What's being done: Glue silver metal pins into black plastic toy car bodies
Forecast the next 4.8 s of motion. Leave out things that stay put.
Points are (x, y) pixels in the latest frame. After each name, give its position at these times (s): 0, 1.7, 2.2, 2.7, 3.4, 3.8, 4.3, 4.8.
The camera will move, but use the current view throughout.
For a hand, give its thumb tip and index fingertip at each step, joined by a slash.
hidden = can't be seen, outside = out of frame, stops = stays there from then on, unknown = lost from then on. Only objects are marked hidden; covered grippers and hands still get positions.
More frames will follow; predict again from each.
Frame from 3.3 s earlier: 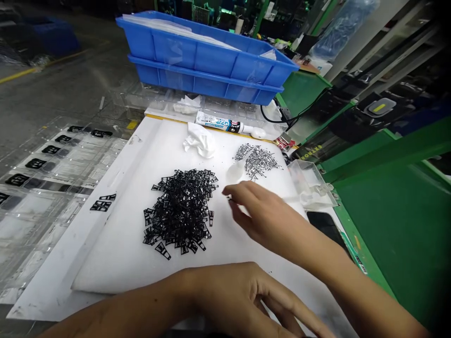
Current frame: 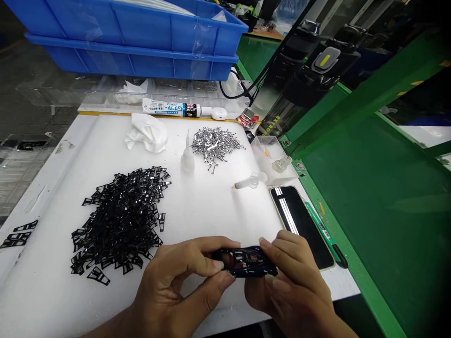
black toy car body: (30, 146) (30, 146) (33, 141) outside (215, 219) (202, 226) (196, 223) (204, 229)
silver metal pin: hidden hidden hidden hidden hidden (207, 208) (194, 213) hidden
left hand: (227, 273)/(226, 278) outside (21, 111)/(14, 104) outside (219, 222)/(215, 203) (191, 214)/(208, 204) (189, 210)/(200, 220) (193, 214)/(197, 206)

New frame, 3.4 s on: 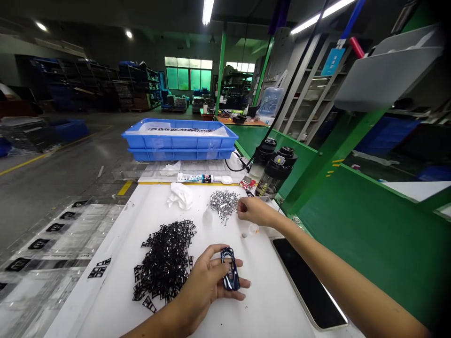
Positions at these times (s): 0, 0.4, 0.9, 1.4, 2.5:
black toy car body: (230, 269) (220, 272) (214, 269) (221, 276) (219, 269)
silver metal pin: hidden (224, 244) (216, 250) hidden hidden
left hand: (232, 258)/(228, 247) (215, 248)/(224, 245) (214, 247)/(220, 255) (215, 251)/(216, 249) (215, 255)/(214, 260)
right hand: (232, 212)/(235, 208) (235, 242)/(234, 245) (219, 251)/(219, 251) (219, 248)/(223, 252) unknown

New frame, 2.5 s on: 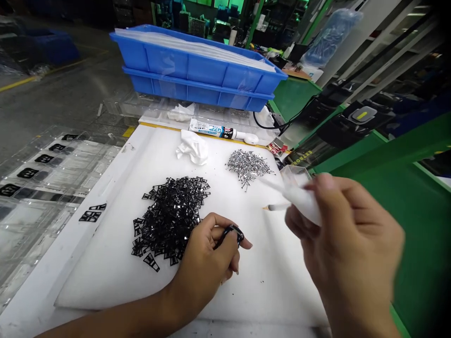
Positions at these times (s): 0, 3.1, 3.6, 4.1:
left hand: (240, 228)/(237, 233) (240, 231)/(237, 237) (242, 232)/(240, 236) (240, 231)/(230, 224)

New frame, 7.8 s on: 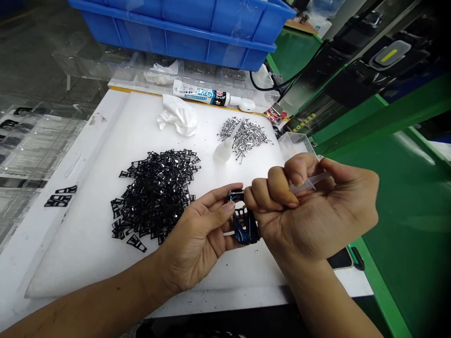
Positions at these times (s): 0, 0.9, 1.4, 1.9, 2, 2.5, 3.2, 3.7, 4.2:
black toy car body: (244, 218) (243, 216) (242, 215) (240, 209) stops
clear plastic syringe: (302, 187) (309, 190) (313, 196) (325, 159) (350, 164) (311, 191) stops
left hand: (239, 203)/(243, 185) (236, 202)/(242, 185) (236, 200)/(240, 184) (234, 196)/(235, 180) (235, 196)/(236, 179) (235, 198)/(237, 175) stops
right hand: (328, 153)/(309, 182) (340, 153)/(318, 188) (353, 163)/(329, 207) (360, 116)/(305, 158) (382, 118)/(333, 161) (336, 163)/(313, 184) (332, 162)/(306, 185) stops

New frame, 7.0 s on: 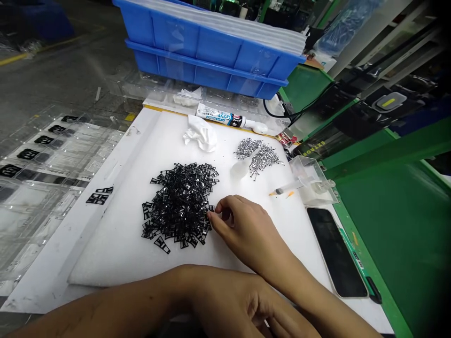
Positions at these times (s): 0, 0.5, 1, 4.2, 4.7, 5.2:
black toy car body: hidden hidden (270, 236) outside hidden hidden
small black plastic window frame: (211, 213) (218, 214) (286, 243) hidden hidden hidden
right hand: (213, 213)/(218, 216) (220, 219)/(224, 225) (304, 269)/(301, 251) unknown

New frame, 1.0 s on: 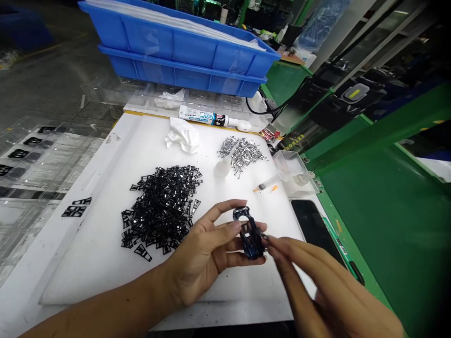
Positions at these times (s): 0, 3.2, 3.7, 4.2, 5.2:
black toy car body: (249, 233) outside hidden hidden hidden
left hand: (244, 221)/(245, 205) outside unknown

